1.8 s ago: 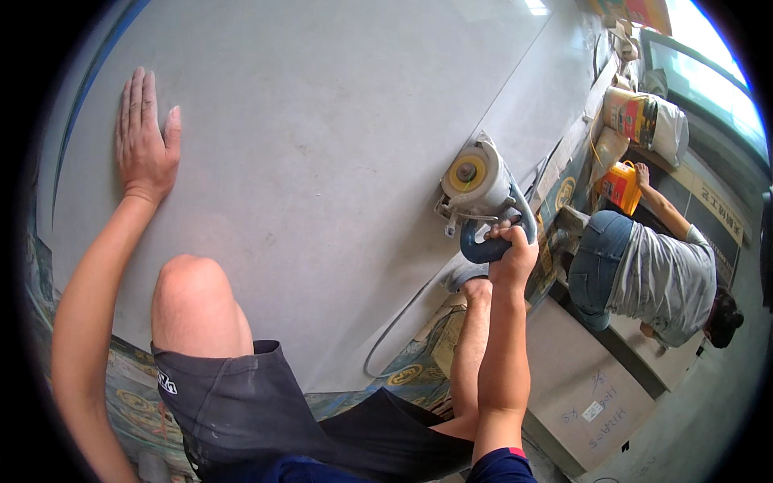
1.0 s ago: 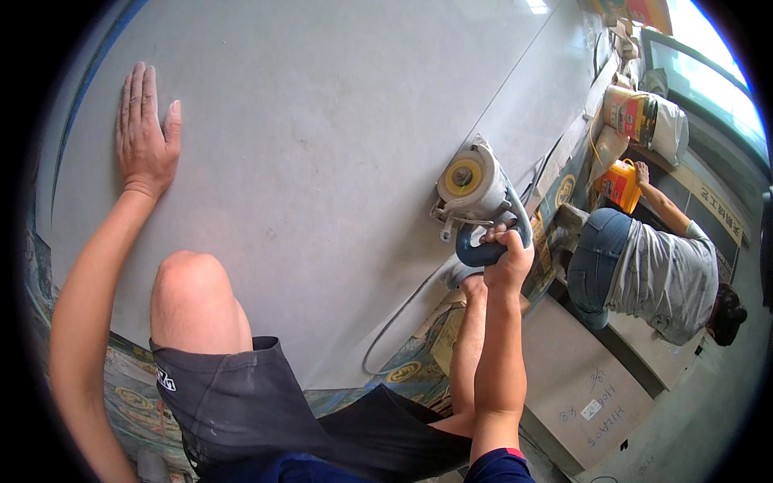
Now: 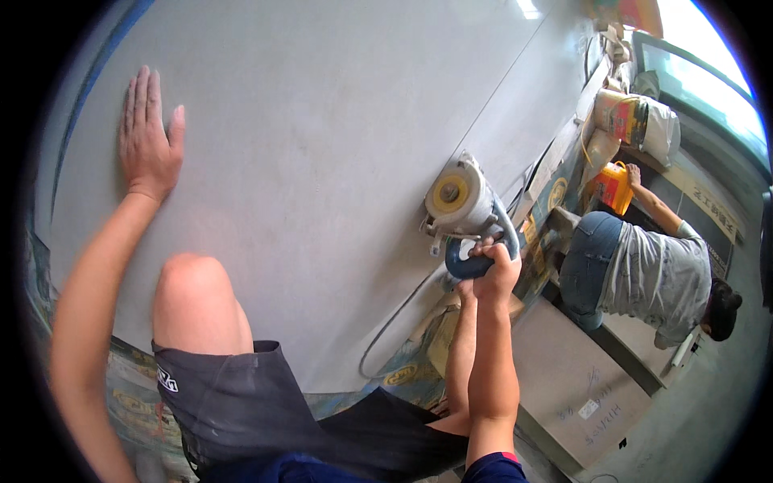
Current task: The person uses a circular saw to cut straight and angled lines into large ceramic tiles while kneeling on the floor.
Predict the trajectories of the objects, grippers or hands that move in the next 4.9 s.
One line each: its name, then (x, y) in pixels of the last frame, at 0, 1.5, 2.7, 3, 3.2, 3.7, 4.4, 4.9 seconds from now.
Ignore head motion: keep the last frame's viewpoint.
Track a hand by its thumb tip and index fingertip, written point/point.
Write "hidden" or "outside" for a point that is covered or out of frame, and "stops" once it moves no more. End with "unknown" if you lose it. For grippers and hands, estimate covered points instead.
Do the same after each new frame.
handheld circular saw with blue handle: (467, 215) (553, 454) (469, 391) (463, 382) (465, 367) (475, 307) (478, 248) (477, 239)
large light gray ceramic tile: (320, 155) (320, 155) (320, 155) (320, 155) (320, 155) (351, 192) stops
left hand: (176, 106)/(153, 69) (210, 125)/(187, 90) (150, 302)/(143, 279) (130, 322)/(126, 314) (140, 327)/(138, 330) (181, 338)/(178, 321) (194, 352)/(187, 338) (196, 354)/(188, 340)
right hand: (489, 248)/(492, 236) (583, 482)/(566, 477) (514, 406)/(505, 395) (509, 394)/(502, 385) (509, 377)/(503, 371) (494, 314)/(497, 313) (493, 259)/(490, 261) (492, 252)/(492, 254)

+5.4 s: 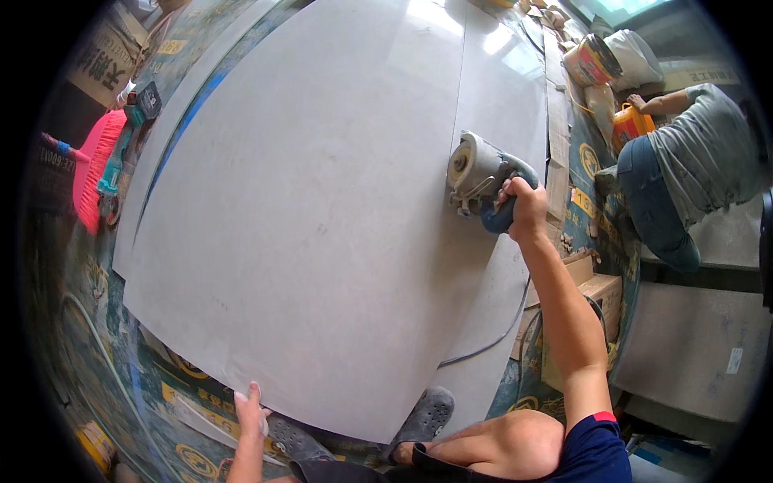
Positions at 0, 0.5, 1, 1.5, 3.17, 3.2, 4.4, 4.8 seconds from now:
handheld circular saw with blue handle: (488, 179) (486, 168) (486, 169) (485, 171) (482, 182) (482, 182) (482, 192) (482, 196)
large light gray ceramic tile: (354, 157) (329, 160) (313, 169) (310, 177) (299, 193) (298, 194) (290, 200) (291, 198)
right hand: (510, 183)/(509, 187) (509, 171)/(508, 174) (508, 172)/(509, 170) (509, 177)/(509, 173) (510, 183)/(509, 187) (511, 183)/(509, 187) (511, 194)/(509, 197) (510, 198)/(509, 201)

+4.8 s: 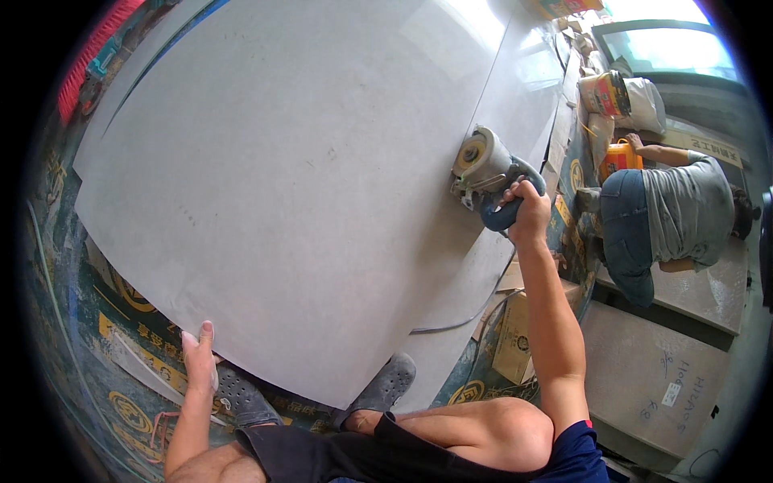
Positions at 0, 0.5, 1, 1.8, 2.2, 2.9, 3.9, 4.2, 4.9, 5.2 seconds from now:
handheld circular saw with blue handle: (493, 174) (491, 179) (491, 181) (488, 186) (488, 191) (487, 196) (486, 203) (485, 207) (483, 216) (481, 218)
right hand: (519, 183)/(518, 185) (517, 189)/(517, 187) (515, 193)/(516, 190) (517, 198)/(515, 200) (517, 203)/(515, 205) (515, 205)/(513, 207) (512, 216)/(513, 209) (513, 218)/(513, 219) (512, 227)/(511, 227) (511, 230)/(510, 229)

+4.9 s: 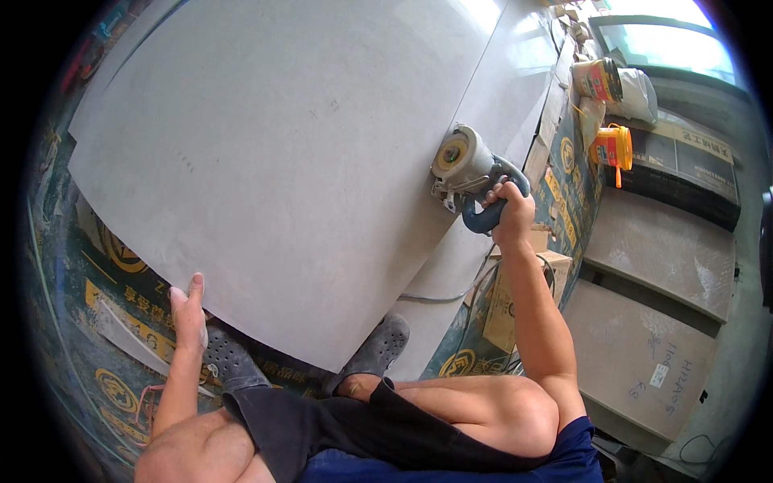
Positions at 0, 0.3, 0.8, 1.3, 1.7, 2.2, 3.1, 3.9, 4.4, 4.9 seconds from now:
right hand: (502, 186)/(501, 186) (501, 189)/(500, 188) (498, 190)/(496, 191) (495, 196)/(497, 193) (495, 199)/(496, 196) (501, 186)/(500, 186) (494, 197)/(496, 195) (497, 197)/(498, 194) (498, 192)/(501, 186) (495, 205)/(497, 197)

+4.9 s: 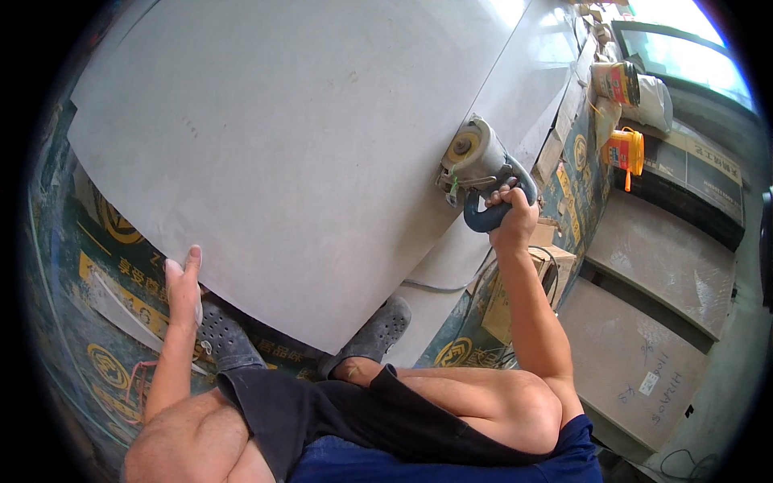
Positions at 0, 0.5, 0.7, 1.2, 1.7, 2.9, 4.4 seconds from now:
handheld circular saw with blue handle: (482, 169) (482, 173) (480, 175) (479, 179) (478, 182) (474, 193) (467, 205)
right hand: (507, 191)/(510, 184) (506, 195)/(510, 187) (506, 197)/(510, 189) (504, 202)/(507, 195) (503, 205)/(505, 199) (501, 217)/(504, 209) (495, 232)/(499, 221)

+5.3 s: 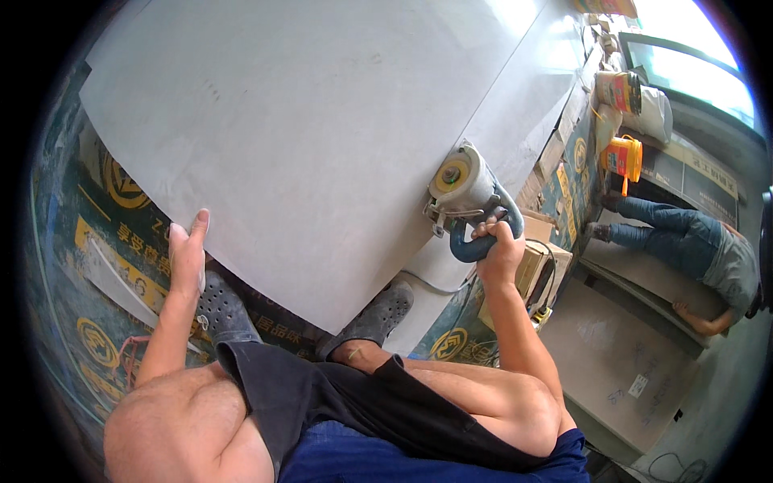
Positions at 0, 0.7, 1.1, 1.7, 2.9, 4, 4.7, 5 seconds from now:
handheld circular saw with blue handle: (467, 197) (467, 203) (464, 208) (462, 213) (457, 226) (451, 234) (471, 256) (505, 301)
large light gray ceramic tile: (379, 35) (380, 36) (379, 36) (380, 37) (382, 40) (381, 44) (368, 34) (386, 53)
left hand: (202, 208)/(198, 225) (203, 209)/(198, 214) (203, 208)/(199, 223) (204, 207)/(201, 223) (203, 206)/(197, 227) (202, 209)/(196, 228) (202, 220)/(202, 218) (214, 254)/(220, 242)
right hand: (494, 225)/(498, 213) (492, 232)/(495, 224) (489, 237)/(494, 228) (487, 242)/(490, 233) (480, 256)/(484, 244) (473, 267)/(479, 254) (498, 291)/(501, 275) (540, 345)/(537, 328)

